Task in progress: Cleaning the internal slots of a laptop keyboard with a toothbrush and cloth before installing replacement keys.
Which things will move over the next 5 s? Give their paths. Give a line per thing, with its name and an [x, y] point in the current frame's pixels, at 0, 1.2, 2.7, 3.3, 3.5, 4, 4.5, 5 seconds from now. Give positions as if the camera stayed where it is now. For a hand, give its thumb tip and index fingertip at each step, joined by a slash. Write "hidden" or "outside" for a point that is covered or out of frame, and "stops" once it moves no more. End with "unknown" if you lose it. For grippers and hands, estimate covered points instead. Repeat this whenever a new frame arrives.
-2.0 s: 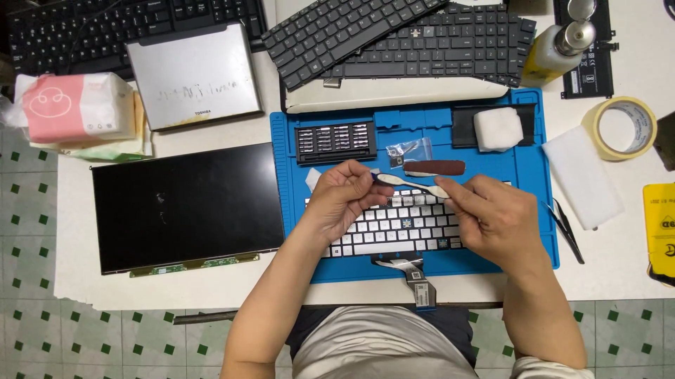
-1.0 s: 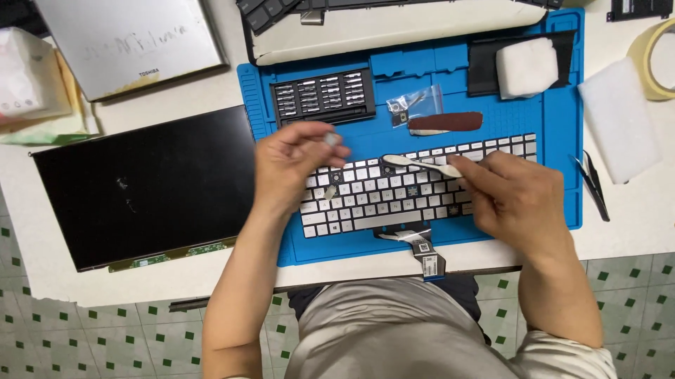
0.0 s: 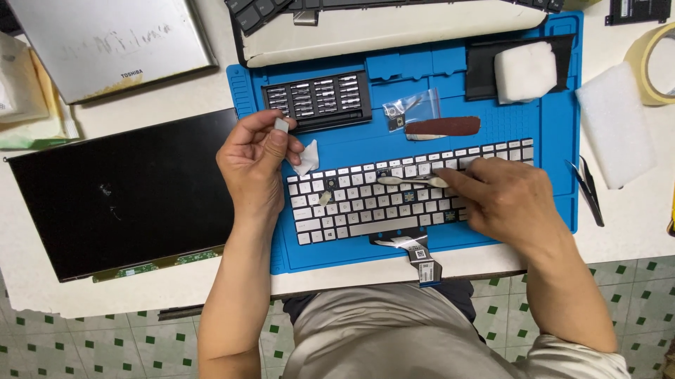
right hand: [469, 182]/[443, 171] [491, 188]/[451, 171] [465, 168]/[434, 162] [495, 185]/[453, 167] [481, 184]/[445, 168] stops

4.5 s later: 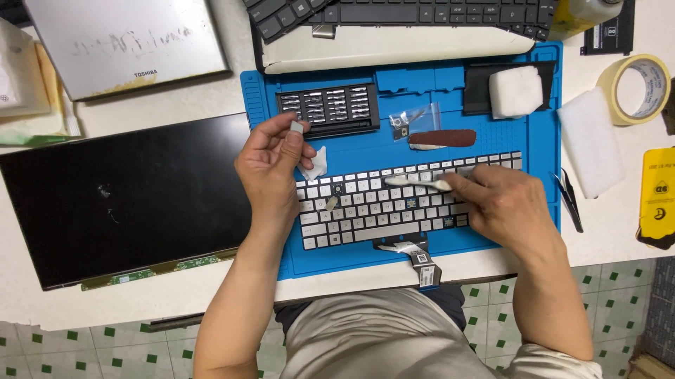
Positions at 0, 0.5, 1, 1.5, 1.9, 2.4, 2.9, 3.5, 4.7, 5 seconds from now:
white and dark blue toothbrush: [445, 185] [446, 187] [453, 180] [450, 188] [447, 186] [446, 189] [443, 189] [441, 188] [445, 198] [459, 202]
right hand: [479, 190]/[445, 176] [480, 193]/[449, 175] [497, 193]/[456, 169] [486, 200]/[453, 179] [464, 189]/[451, 186] [463, 195]/[451, 188] [461, 195]/[447, 186] [466, 193]/[447, 187] [467, 202]/[450, 197] [478, 206]/[463, 201]

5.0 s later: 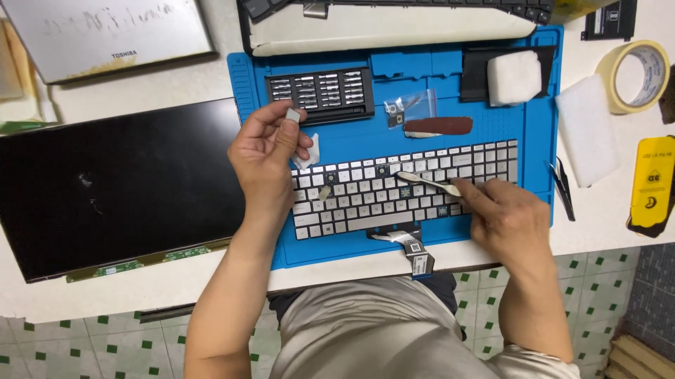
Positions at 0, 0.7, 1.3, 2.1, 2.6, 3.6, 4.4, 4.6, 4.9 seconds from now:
white and dark blue toothbrush: [455, 191] [448, 185] [433, 179] [494, 174] [459, 195] [451, 190] [458, 179] [453, 176] [453, 176]
right hand: [473, 195]/[459, 189] [471, 182]/[450, 171] [457, 176]/[432, 175] [517, 175]/[498, 163] [469, 202]/[462, 195] [467, 194]/[459, 191] [486, 181]/[460, 169] [490, 181]/[456, 167] [484, 173]/[454, 165]

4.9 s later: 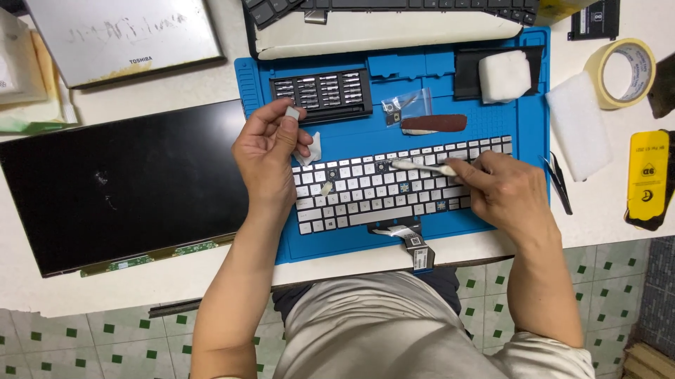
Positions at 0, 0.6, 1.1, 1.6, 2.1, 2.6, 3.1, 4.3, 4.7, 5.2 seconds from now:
white and dark blue toothbrush: [448, 171] [447, 167] [455, 171] [461, 170] [447, 172] [464, 166] [465, 169] [448, 168] stops
right hand: [478, 167]/[450, 160] [481, 166]/[450, 158] [491, 175]/[457, 162] [493, 169]/[463, 159] [481, 171]/[448, 163] [489, 163]/[467, 156] [491, 167]/[468, 158] [485, 172]/[449, 159] [478, 164]/[452, 160] [483, 164]/[454, 157]

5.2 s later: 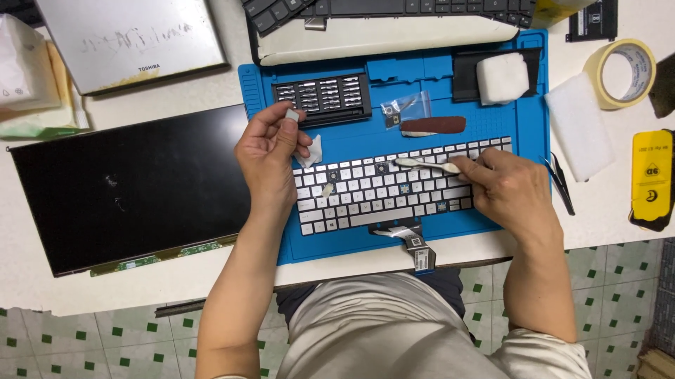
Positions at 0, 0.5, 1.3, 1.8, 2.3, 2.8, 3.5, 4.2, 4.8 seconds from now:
white and dark blue toothbrush: [451, 167] [496, 149] [490, 116] [498, 116] stops
small silver keycap: [292, 115] [292, 115] [297, 116] [296, 115] [352, 150] [408, 198] [421, 206] [372, 176] [326, 148]
left hand: [294, 119]/[290, 106] [294, 119]/[290, 106] [296, 119]/[294, 106] [295, 118]/[294, 105] [354, 152]/[356, 134] [401, 211]/[405, 194] [412, 208]/[412, 194] [359, 201]/[381, 213] [336, 169]/[346, 162]
right hand: [483, 166]/[454, 158] [515, 157]/[501, 142] [438, 135]/[436, 122] [441, 116]/[437, 114] [426, 173]/[414, 166] [408, 208]/[405, 191] [431, 216]/[423, 213] [496, 146]/[491, 149] [549, 135]/[547, 131]

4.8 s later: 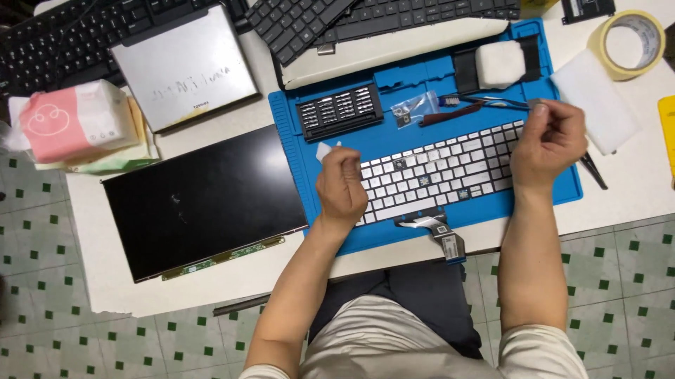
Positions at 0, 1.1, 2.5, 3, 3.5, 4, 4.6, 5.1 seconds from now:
small silver keycap: [339, 145] [449, 150] [414, 140] [415, 143] [410, 154] [400, 157] stops
left hand: [349, 162]/[358, 156] [439, 161]/[443, 140] [411, 142]/[407, 137] [412, 157]/[409, 136] [406, 156]/[408, 151] [391, 163]/[392, 167] [378, 153]/[379, 148] [368, 166]/[385, 166]
right hand: [543, 107]/[542, 104] [455, 159]/[447, 159] [419, 134]/[413, 154] [423, 140]/[416, 144] [417, 156]/[411, 158] [405, 159]/[403, 155] stops

